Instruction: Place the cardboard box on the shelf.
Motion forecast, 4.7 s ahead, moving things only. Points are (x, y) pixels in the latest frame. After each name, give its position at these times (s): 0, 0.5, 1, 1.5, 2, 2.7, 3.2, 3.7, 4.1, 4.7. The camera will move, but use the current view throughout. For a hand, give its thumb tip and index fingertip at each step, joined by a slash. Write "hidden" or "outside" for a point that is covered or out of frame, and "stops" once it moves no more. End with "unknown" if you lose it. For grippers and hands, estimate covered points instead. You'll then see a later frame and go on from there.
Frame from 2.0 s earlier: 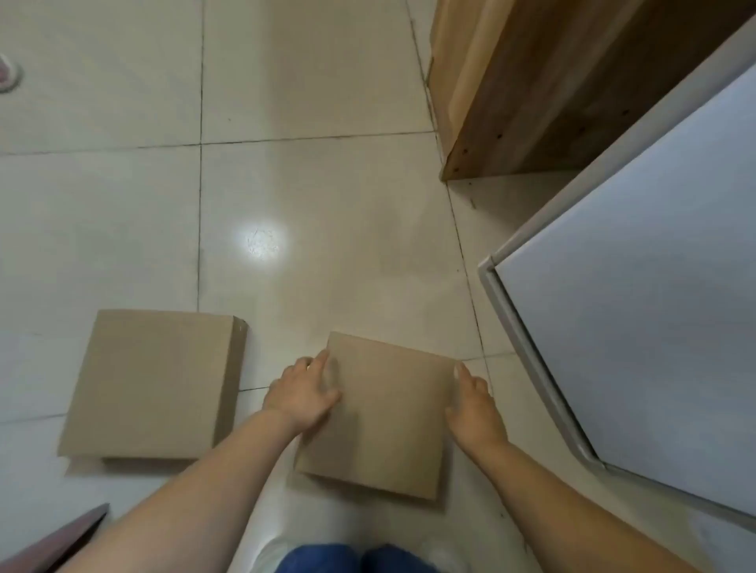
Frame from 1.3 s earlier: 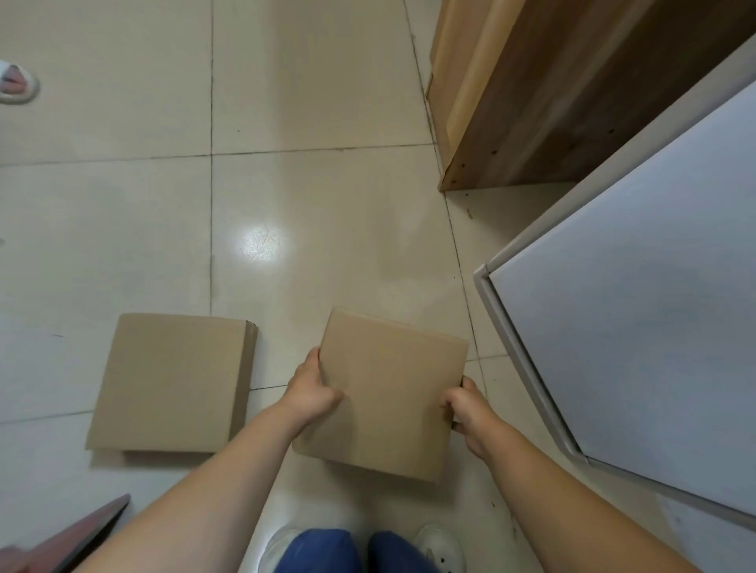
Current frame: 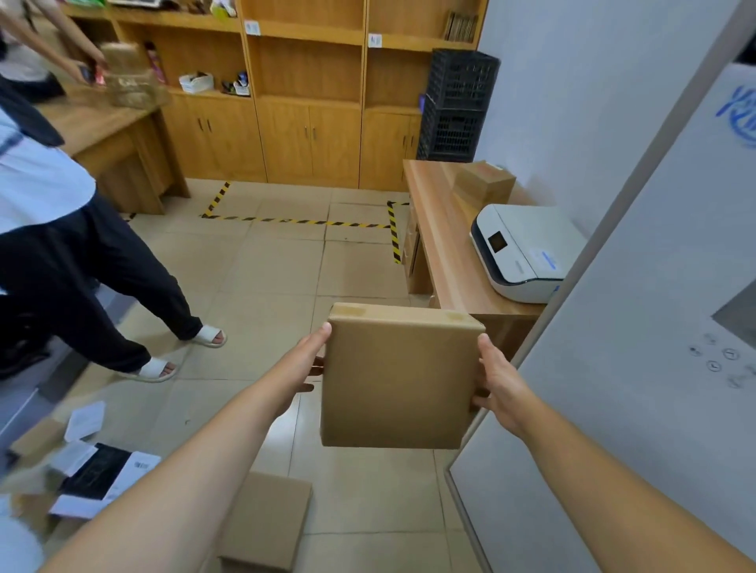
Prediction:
taped cardboard box with torn sticker: (399, 378) (403, 361) (399, 332) (405, 309) (393, 291) (379, 278) (364, 271) (357, 230) (366, 179) (343, 139)
left hand: (326, 321)/(338, 337) (336, 346)/(335, 314) (355, 348)/(341, 315) (343, 332)/(308, 293) (393, 333)/(355, 343) (329, 336)/(301, 311) (295, 311)/(291, 283) (314, 275)/(301, 234) (340, 216)/(317, 188) (323, 165)/(301, 146)
right hand: (481, 333)/(472, 339) (494, 331)/(477, 343) (471, 334)/(472, 345) (463, 346)/(464, 337) (402, 354)/(421, 337) (463, 320)/(494, 293) (409, 326)/(437, 290) (393, 277)/(412, 251) (398, 215)/(405, 192) (376, 166)/(378, 147)

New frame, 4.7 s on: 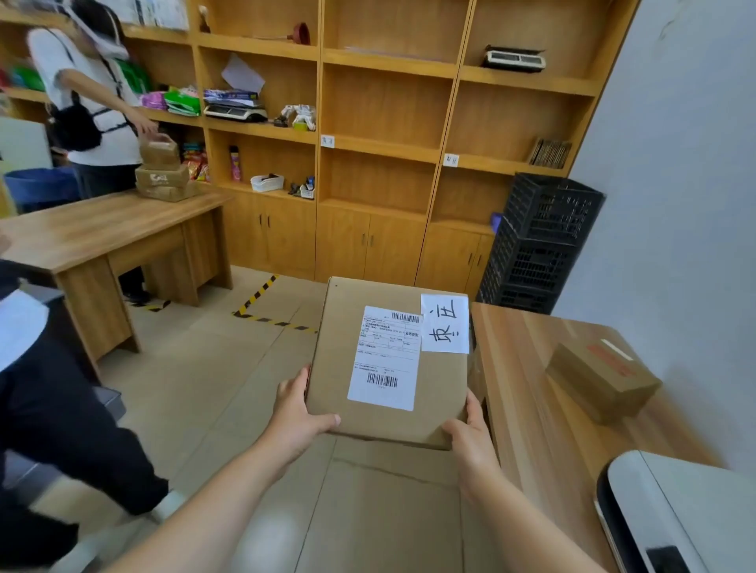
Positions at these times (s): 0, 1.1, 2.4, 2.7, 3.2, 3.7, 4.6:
taped cardboard box with torn sticker: (389, 362) (361, 215) (381, 184) (403, 181) (428, 180) (445, 168) (470, 145)
left hand: (339, 417)/(311, 363) (337, 233)/(330, 210) (362, 195)/(360, 180) (386, 192)/(383, 178) (411, 190)/(409, 177) (427, 178)/(425, 166) (458, 156)/(452, 144)
right hand: (445, 429)/(452, 382) (385, 236)/(390, 224) (393, 195)/(401, 190) (416, 194)/(423, 185) (439, 192)/(445, 183) (453, 180)/(463, 171) (473, 161)/(482, 149)

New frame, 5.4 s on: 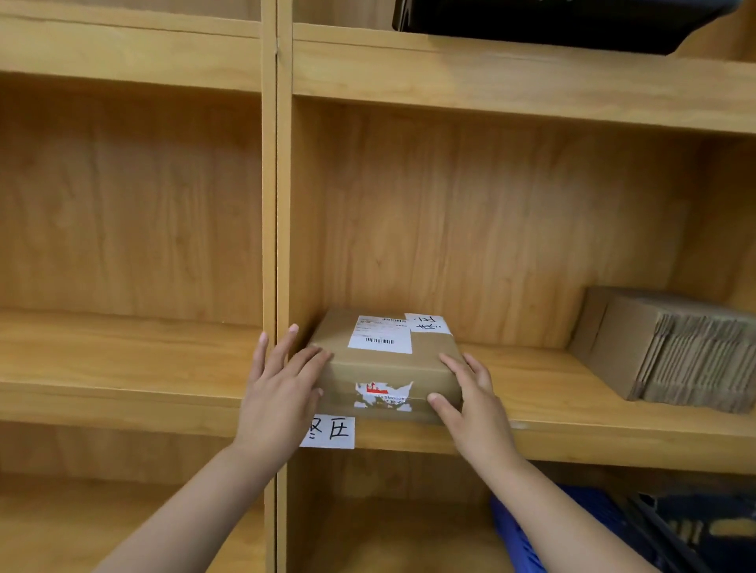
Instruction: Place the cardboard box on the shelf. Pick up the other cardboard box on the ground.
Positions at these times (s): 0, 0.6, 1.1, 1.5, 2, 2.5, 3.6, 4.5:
left hand: (315, 395)/(324, 356) (309, 375)/(319, 337) (282, 462)/(294, 418) outside unknown
right hand: (431, 394)/(440, 354) (419, 372)/(427, 338) (400, 438)/(419, 386) outside/(243, 531) unknown

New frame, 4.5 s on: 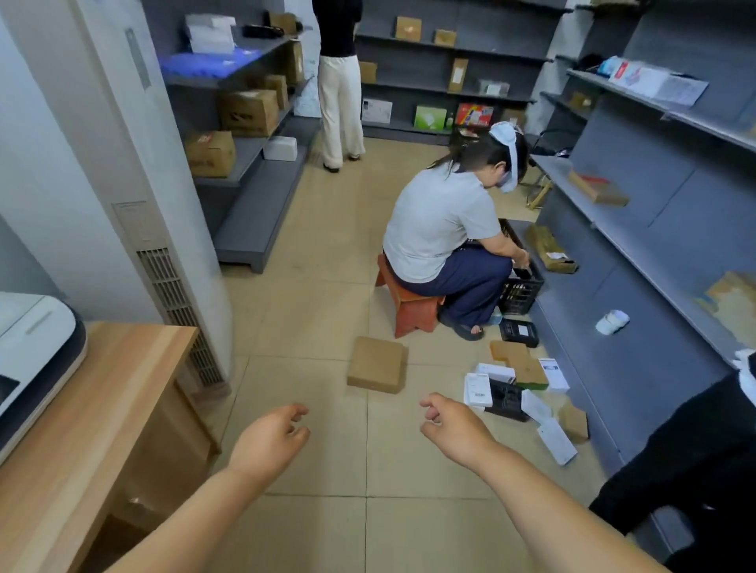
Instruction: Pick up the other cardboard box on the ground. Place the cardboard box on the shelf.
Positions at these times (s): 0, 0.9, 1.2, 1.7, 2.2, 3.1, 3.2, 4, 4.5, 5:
flat cardboard box with red sticker: (377, 364) (377, 364) (377, 364) (377, 364) (374, 368) (357, 315) (354, 298) (341, 202) (344, 192) (340, 176)
left hand: (307, 426)/(308, 407) (331, 272)/(328, 263) (346, 269)/(340, 259) (353, 315)/(349, 307) (356, 353)/(350, 345) (335, 296)/(328, 288) (330, 278)/(321, 269) (311, 154)/(302, 168) (304, 148)/(305, 149) (303, 154)/(293, 145)
right hand: (424, 423)/(419, 404) (397, 279)/(397, 277) (400, 272)/(400, 271) (387, 322)/(391, 319) (388, 358)/(397, 352) (378, 297)/(377, 295) (376, 279)/(376, 276) (377, 173)/(375, 187) (381, 159)/(378, 177) (369, 157)/(370, 170)

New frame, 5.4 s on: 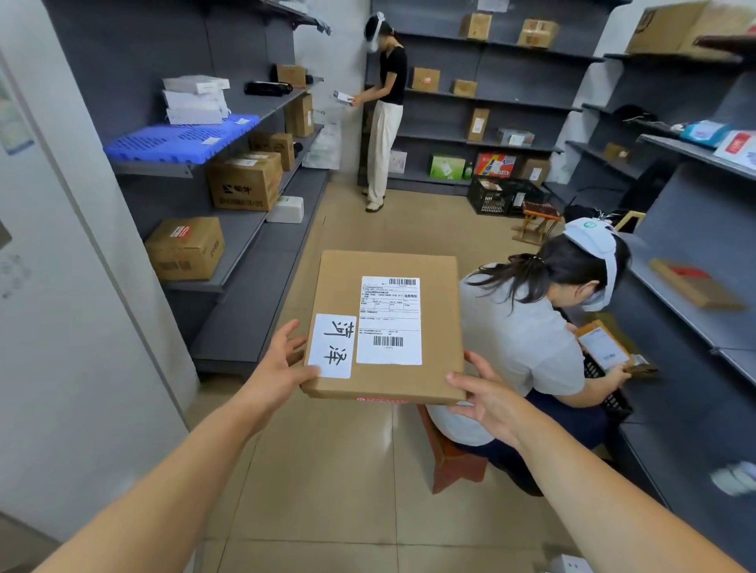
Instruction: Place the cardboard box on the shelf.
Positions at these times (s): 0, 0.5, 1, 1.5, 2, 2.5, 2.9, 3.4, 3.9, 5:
flat cardboard box with red sticker: (384, 326) (488, 323) (623, 368) outside outside hidden hidden hidden hidden hidden
left hand: (321, 369)/(299, 320) (422, 356)/(421, 310) (538, 372)/(559, 337) (631, 466)/(683, 448) outside unknown
right hand: (443, 380)/(452, 353) (536, 390)/(545, 363) (658, 448)/(669, 433) outside unknown

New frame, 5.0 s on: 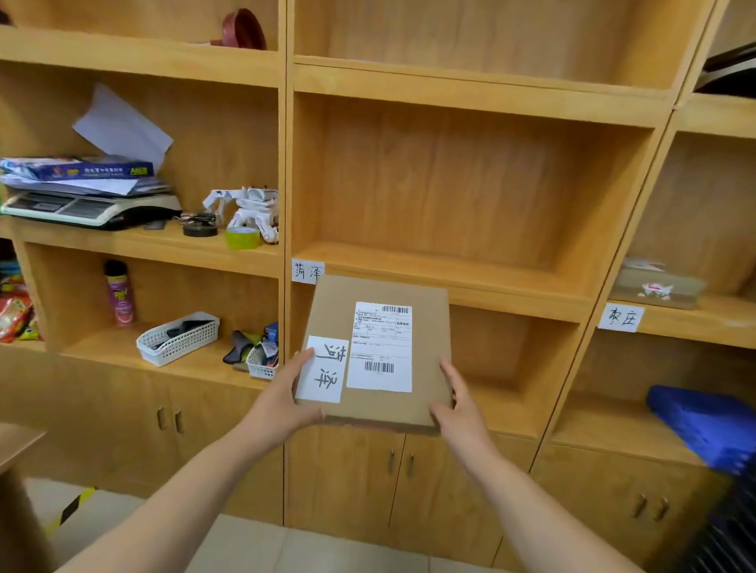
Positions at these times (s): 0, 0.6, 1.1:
flat cardboard box with red sticker: (376, 352) (359, 250) (344, 226)
left hand: (324, 414)/(314, 348) (332, 286)/(319, 250) (317, 244)/(315, 225)
right hand: (435, 406)/(439, 357) (397, 283)/(397, 258) (368, 251)/(373, 235)

